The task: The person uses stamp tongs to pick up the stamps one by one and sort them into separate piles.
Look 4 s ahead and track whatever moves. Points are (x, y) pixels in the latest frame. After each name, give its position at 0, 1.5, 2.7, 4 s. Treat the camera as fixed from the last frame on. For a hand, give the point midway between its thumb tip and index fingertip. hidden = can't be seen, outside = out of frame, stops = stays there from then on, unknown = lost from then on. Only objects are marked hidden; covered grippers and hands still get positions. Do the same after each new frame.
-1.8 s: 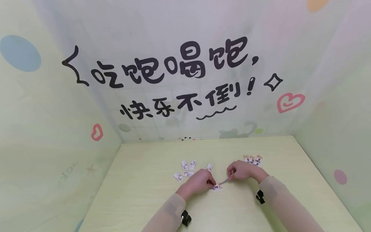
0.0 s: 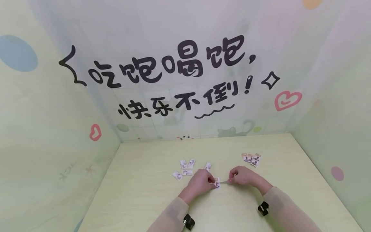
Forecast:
metal stamp tongs: (225, 182) (228, 183) (234, 178) (251, 171)
orange-topped stamp: (217, 183) (218, 180) (224, 176) (242, 166)
left hand: (209, 185) (199, 177) (192, 175) (192, 176)
right hand: (223, 182) (225, 183) (232, 179) (249, 173)

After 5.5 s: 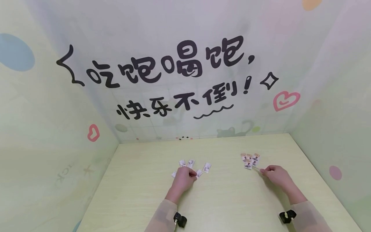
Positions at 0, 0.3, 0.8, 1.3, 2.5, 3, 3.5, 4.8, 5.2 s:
metal stamp tongs: (258, 169) (260, 168) (258, 167) (231, 170) (204, 174) (204, 175) (217, 183) (218, 186) (219, 186)
white and purple stamp: (199, 173) (199, 173) (199, 173) (199, 173) (198, 173) (199, 173) (210, 186) stops
left hand: (191, 176) (191, 176) (191, 177) (190, 176) (190, 176) (191, 176) (201, 183) stops
right hand: (256, 171) (258, 171) (255, 170) (229, 173) (203, 176) (203, 177) (216, 181) (218, 186) (218, 186)

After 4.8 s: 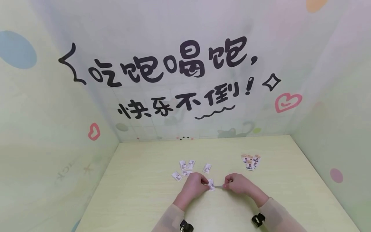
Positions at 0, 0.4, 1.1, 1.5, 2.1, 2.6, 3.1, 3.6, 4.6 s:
metal stamp tongs: (219, 187) (220, 187) (226, 182) (230, 181) (232, 180) (234, 180) (234, 181) (234, 180) (235, 174)
white and purple stamp: (211, 184) (211, 184) (217, 179) (220, 178) (223, 176) stops
left hand: (203, 185) (203, 185) (196, 179) (184, 174) (179, 173) stops
right hand: (219, 187) (219, 187) (225, 183) (228, 182) (231, 181) (233, 181) (233, 181) (233, 181) (233, 177)

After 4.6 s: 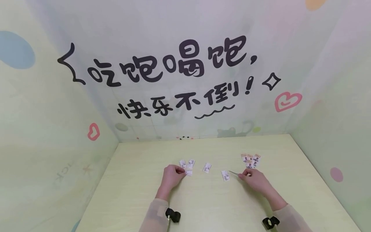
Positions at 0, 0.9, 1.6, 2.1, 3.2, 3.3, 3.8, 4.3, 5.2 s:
metal stamp tongs: (235, 173) (197, 170) (197, 170) (195, 175) (193, 175) (193, 174) (205, 184) (210, 189) (209, 189)
white and purple stamp: (188, 173) (188, 173) (188, 173) (188, 173) (188, 172) (188, 172) (195, 186) (201, 194) (201, 194)
left hand: (180, 173) (179, 173) (179, 173) (179, 173) (179, 172) (179, 172) (186, 176) (192, 187) (192, 194)
right hand: (233, 177) (195, 173) (194, 173) (193, 176) (192, 176) (193, 175) (204, 181) (209, 184) (209, 186)

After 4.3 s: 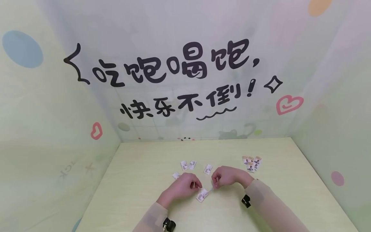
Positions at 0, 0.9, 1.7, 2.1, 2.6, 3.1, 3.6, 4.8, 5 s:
metal stamp tongs: (211, 190) (210, 190) (212, 191) (212, 187) (211, 187) (210, 190) (211, 189) (228, 182) (232, 181)
white and purple stamp: (202, 195) (203, 194) (203, 190) (203, 190) (203, 190) (203, 190) (204, 189) (219, 179) (224, 178)
left hand: (194, 188) (193, 195) (195, 193) (195, 193) (195, 193) (195, 193) (193, 190) (167, 177) (168, 177)
right hand: (210, 185) (210, 187) (211, 192) (210, 188) (209, 189) (209, 191) (210, 189) (226, 184) (230, 183)

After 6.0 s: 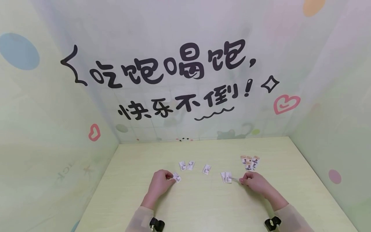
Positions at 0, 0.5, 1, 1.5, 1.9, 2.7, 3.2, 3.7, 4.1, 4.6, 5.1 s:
metal stamp tongs: (237, 180) (238, 180) (234, 174) (194, 176) (184, 174) (183, 174) (197, 179) (196, 177) (195, 182) (195, 182) (201, 182)
white and purple stamp: (177, 177) (176, 177) (177, 177) (177, 177) (177, 177) (178, 178) (190, 178) (190, 178) (189, 180) (190, 180) (194, 179)
left hand: (169, 178) (169, 178) (168, 178) (169, 177) (169, 177) (169, 177) (182, 178) stops
right hand: (235, 182) (237, 182) (231, 178) (193, 177) (182, 176) (183, 175) (195, 181) (195, 180) (194, 183) (194, 183) (198, 183)

